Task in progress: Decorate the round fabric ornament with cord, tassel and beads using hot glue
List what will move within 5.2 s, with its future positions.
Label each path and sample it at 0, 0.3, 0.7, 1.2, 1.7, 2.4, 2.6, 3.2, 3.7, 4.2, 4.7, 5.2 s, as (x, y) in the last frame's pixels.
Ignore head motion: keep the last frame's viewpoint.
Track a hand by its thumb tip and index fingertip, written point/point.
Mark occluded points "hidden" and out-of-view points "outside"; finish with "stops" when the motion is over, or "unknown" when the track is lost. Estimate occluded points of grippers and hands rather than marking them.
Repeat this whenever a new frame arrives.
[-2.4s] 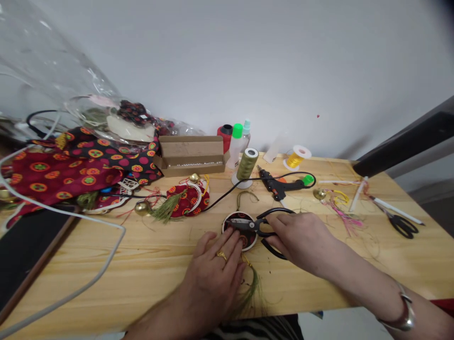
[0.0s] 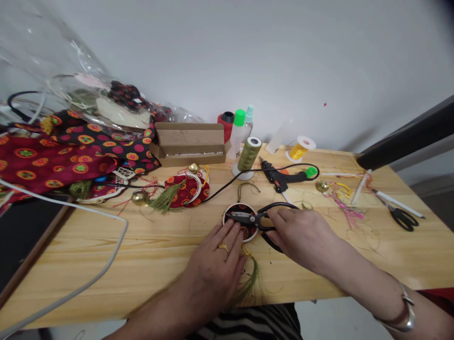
large black scissors: (260, 221) (261, 222) (261, 222) (261, 223) (261, 218) (265, 215) (272, 215) (269, 216) (318, 215) (330, 213) stops
left hand: (245, 252)/(247, 234) (245, 253)/(247, 233) (245, 254)/(248, 233) (245, 254)/(248, 234) (245, 254)/(247, 234) (245, 254)/(246, 233) (245, 256)/(246, 234) (247, 254)/(250, 229) (240, 247)/(241, 219) (227, 223)/(222, 196) (221, 211)/(230, 210) (226, 210)/(233, 210)
right hand: (269, 228)/(273, 224) (270, 227)/(274, 225) (275, 228)/(274, 228) (271, 229)/(275, 227) (269, 222)/(273, 219) (275, 220)/(277, 216) (280, 222)/(281, 218) (279, 222)/(278, 218) (326, 221)/(326, 215) (282, 224)/(281, 207) (232, 243)/(240, 214) (230, 244)/(239, 215)

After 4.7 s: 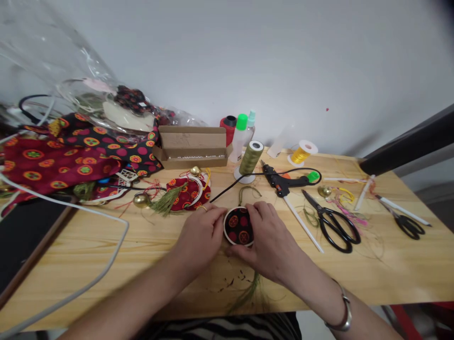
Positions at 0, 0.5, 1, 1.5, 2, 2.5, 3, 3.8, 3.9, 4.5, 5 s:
round fabric ornament with green tassel: (239, 227) (240, 227) (240, 228) (236, 228) (239, 229) (240, 229) (240, 229) (244, 222) (243, 226) (245, 235) (246, 236)
left hand: (222, 215)/(231, 214) (227, 214)/(234, 214) (229, 214)/(232, 217) (230, 207)/(239, 208) (235, 215)/(246, 209) (233, 214)/(245, 209) (234, 213)/(245, 210) (236, 218)/(242, 204) (236, 217)/(243, 206) (241, 229)/(253, 213) (239, 229)/(255, 215)
right hand: (233, 248)/(241, 218) (231, 249)/(240, 219) (237, 246)/(243, 218) (227, 256)/(238, 203) (226, 260)/(237, 202) (227, 259)/(239, 202) (227, 259)/(238, 202) (231, 241)/(252, 192) (241, 228)/(253, 194) (254, 216)/(247, 214) (253, 217)/(247, 217)

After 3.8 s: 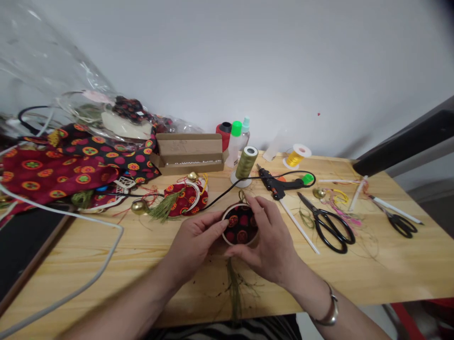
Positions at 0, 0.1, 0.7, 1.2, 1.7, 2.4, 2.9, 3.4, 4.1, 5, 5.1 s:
round fabric ornament with green tassel: (240, 226) (239, 230) (241, 238) (242, 239) (242, 242) (243, 245) (242, 245) (242, 244) (242, 241) stops
left hand: (232, 222)/(238, 208) (232, 221)/(239, 210) (237, 233)/(249, 216) (236, 233)/(250, 218) (236, 232)/(250, 224) (239, 236)/(253, 223) (237, 236)/(252, 229) (235, 233)/(250, 227) (234, 230)/(246, 220) (233, 227)/(240, 213) (233, 225)/(240, 213)
right hand: (228, 245)/(247, 196) (237, 232)/(248, 198) (250, 220)/(243, 218) (249, 221)/(243, 221) (248, 223)/(246, 227) (246, 224)/(247, 229) (246, 223)/(244, 228) (248, 229)/(244, 219) (257, 219)/(255, 215) (247, 217)/(253, 225) (247, 216)/(253, 226)

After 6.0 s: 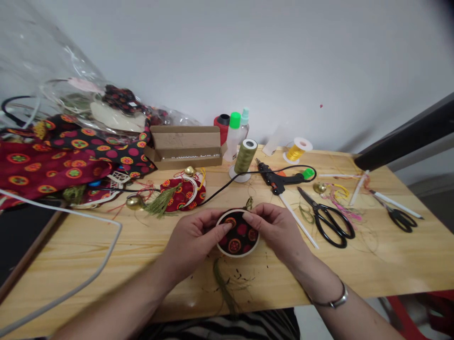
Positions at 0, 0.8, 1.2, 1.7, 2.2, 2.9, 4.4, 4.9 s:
round fabric ornament with green tassel: (237, 233) (231, 236) (228, 228) (225, 232) (226, 233) (227, 235) (220, 218) (219, 217)
left hand: (236, 224)/(240, 211) (236, 228)/(238, 217) (234, 222)/(234, 212) (232, 218)/(232, 216) (234, 221)/(236, 216) (235, 224)/(238, 213) (226, 213)/(226, 207) (225, 211)/(225, 206)
right hand: (244, 212)/(248, 222) (239, 220)/(240, 224) (239, 214)/(242, 222) (236, 218)/(239, 224) (245, 212)/(244, 217) (248, 210)/(248, 219) (284, 182)/(274, 177) (287, 184)/(277, 179)

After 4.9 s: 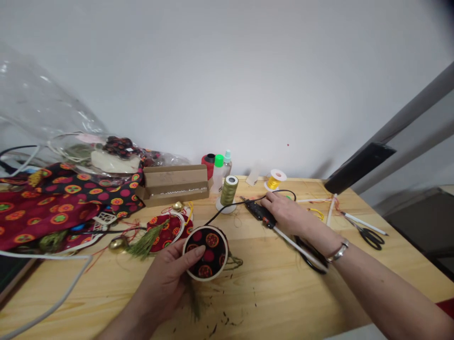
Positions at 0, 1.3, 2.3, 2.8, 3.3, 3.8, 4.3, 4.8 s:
round fabric ornament with green tassel: (205, 253) (206, 250) (209, 252) (211, 255) (209, 253) (214, 259) stops
black hot glue gun: (263, 214) (271, 234) (273, 238) (273, 243) (275, 244) stops
left hand: (210, 247)/(212, 241) (210, 246)/(211, 239) (210, 249)/(212, 240) (214, 250)/(216, 240) (212, 248)/(213, 241) (217, 254)/(218, 244) (217, 255)/(219, 243) (216, 251)/(217, 243)
right hand: (269, 213)/(260, 209) (263, 247)/(258, 246) (262, 252)/(267, 252) (260, 255)/(265, 251) (261, 254)/(269, 251) (260, 254)/(269, 251) (262, 254)/(271, 251) (264, 255)/(273, 252)

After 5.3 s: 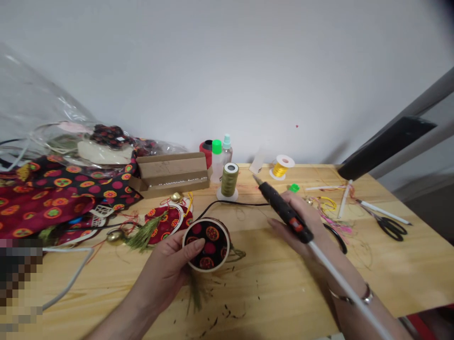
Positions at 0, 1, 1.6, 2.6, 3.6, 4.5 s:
round fabric ornament with green tassel: (207, 245) (209, 259) (220, 276) (215, 293) (214, 255) (226, 265)
black hot glue gun: (286, 212) (258, 230) (258, 230) (258, 230) (263, 235) (284, 239)
left hand: (210, 240)/(211, 233) (211, 255)/(216, 237) (210, 262)/(217, 239) (205, 273)/(213, 260) (212, 265)/(212, 252) (248, 242)/(235, 206)
right hand: (273, 221)/(281, 217) (225, 250)/(223, 246) (238, 259)/(236, 268) (244, 260)/(240, 264) (282, 238)/(259, 223) (283, 247)/(269, 224)

